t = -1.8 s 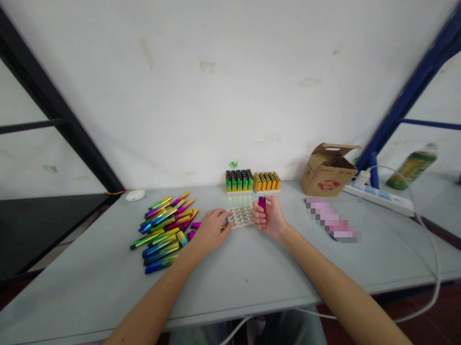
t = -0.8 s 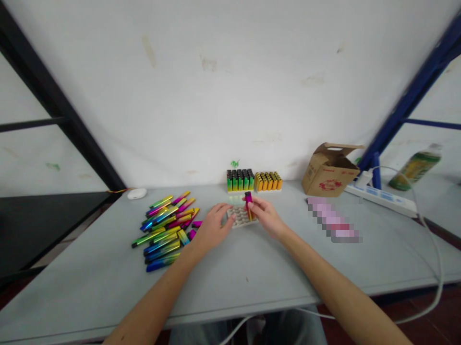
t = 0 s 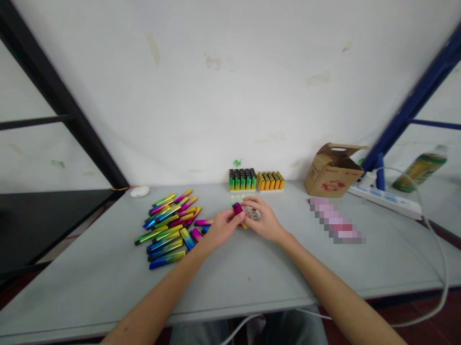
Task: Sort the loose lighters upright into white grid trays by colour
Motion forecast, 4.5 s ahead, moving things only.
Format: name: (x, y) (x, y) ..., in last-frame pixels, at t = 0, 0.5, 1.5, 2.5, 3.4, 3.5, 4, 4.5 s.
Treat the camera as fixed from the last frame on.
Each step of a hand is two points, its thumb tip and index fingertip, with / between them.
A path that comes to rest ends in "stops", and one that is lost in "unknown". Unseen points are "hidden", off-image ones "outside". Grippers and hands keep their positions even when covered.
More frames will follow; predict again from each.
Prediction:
magenta and gold lighter: (240, 214) (214, 204) (217, 210) (217, 210) (233, 218) stops
left hand: (246, 212)/(246, 217) (216, 191)/(222, 203) (217, 198)/(219, 215) (215, 194)/(216, 221) (233, 201)/(234, 224) stops
right hand: (241, 218)/(238, 207) (244, 224)/(246, 204) (244, 222)/(247, 204) (247, 213)/(246, 203) (240, 211)/(237, 220) stops

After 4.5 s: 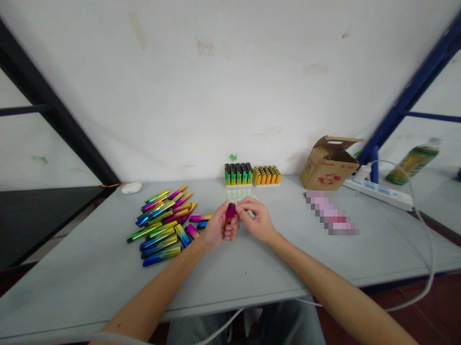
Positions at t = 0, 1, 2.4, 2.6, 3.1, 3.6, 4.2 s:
magenta and gold lighter: (230, 214) (224, 211) (222, 211) (221, 210) (218, 209) (222, 204) (222, 196)
left hand: (229, 198)/(231, 223) (222, 196)/(221, 221) (221, 201)/(225, 215) (221, 201)/(224, 215) (217, 195)/(222, 215) (226, 197)/(228, 202) (227, 196)/(226, 196)
right hand: (236, 207)/(233, 217) (245, 198)/(238, 205) (246, 200)/(242, 207) (246, 201)/(241, 207) (246, 201)/(241, 207) (246, 199)/(242, 206) (245, 210)/(243, 204)

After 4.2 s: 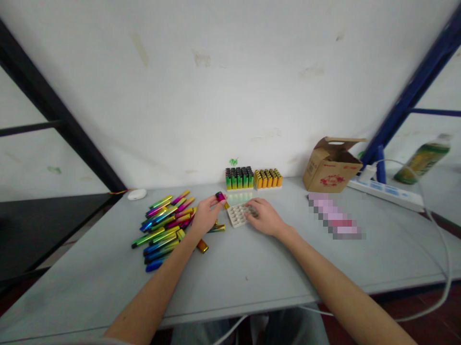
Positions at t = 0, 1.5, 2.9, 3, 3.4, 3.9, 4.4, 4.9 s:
magenta and gold lighter: (223, 200) (218, 204) (221, 203) (222, 203) (223, 203) (233, 196) stops
magenta and gold lighter: (196, 225) (196, 225) (196, 225) (196, 225) (196, 225) (196, 225) (196, 225) (215, 223)
left hand: (227, 201)/(227, 200) (228, 201)/(225, 198) (228, 199)/(228, 201) (229, 200)/(228, 202) (229, 201)/(226, 206) (218, 198)/(220, 198) (217, 227)/(213, 224) (219, 222)/(227, 216)
right hand: (246, 215)/(244, 208) (239, 223)/(241, 209) (240, 224)/(238, 210) (240, 224)/(238, 210) (240, 224)/(239, 210) (245, 216)/(246, 204) stops

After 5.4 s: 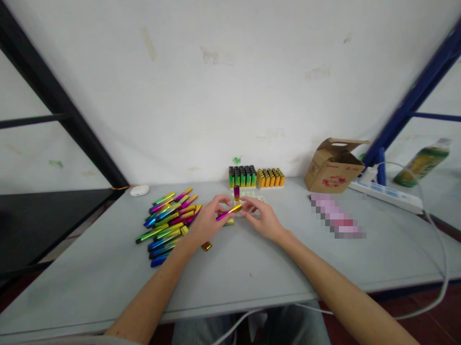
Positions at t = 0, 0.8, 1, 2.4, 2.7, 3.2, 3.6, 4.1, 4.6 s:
magenta and gold lighter: (229, 213) (231, 204) (218, 205) (213, 210) (213, 209) (214, 210) (212, 210) (215, 210) (216, 210)
phone with pink screen: (336, 216) (336, 216) (336, 216) (336, 216) (337, 217) (321, 214) stops
left hand: (233, 215)/(230, 203) (231, 202)/(234, 202) (222, 197)/(223, 198) (214, 194)/(216, 215) (214, 194)/(216, 215) (217, 197)/(217, 216) (214, 196)/(214, 217) (216, 197)/(216, 216) (217, 197)/(218, 215)
right hand: (241, 213)/(237, 202) (237, 214)/(236, 216) (242, 208)/(239, 212) (302, 196)/(313, 190) (308, 197)/(322, 192) (296, 198)/(308, 190) (273, 199)/(277, 191) (259, 205)/(257, 198) (259, 206)/(257, 198)

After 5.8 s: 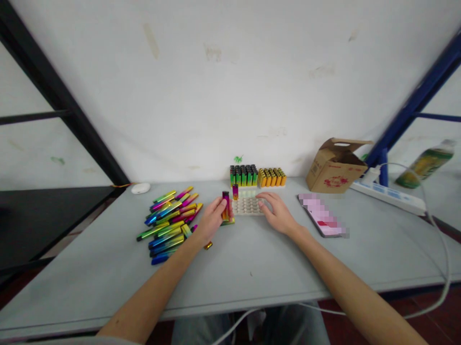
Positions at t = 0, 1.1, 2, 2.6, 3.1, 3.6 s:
magenta and gold lighter: (226, 204) (237, 196) (237, 198) (237, 198) (241, 196) (248, 193)
left hand: (229, 200)/(230, 206) (236, 216)/(235, 207) (236, 225)/(238, 214) stops
right hand: (260, 203)/(256, 198) (242, 193)/(239, 191) (244, 197)/(243, 183) (243, 199)/(238, 185) (243, 191)/(240, 185) (251, 190)/(249, 183)

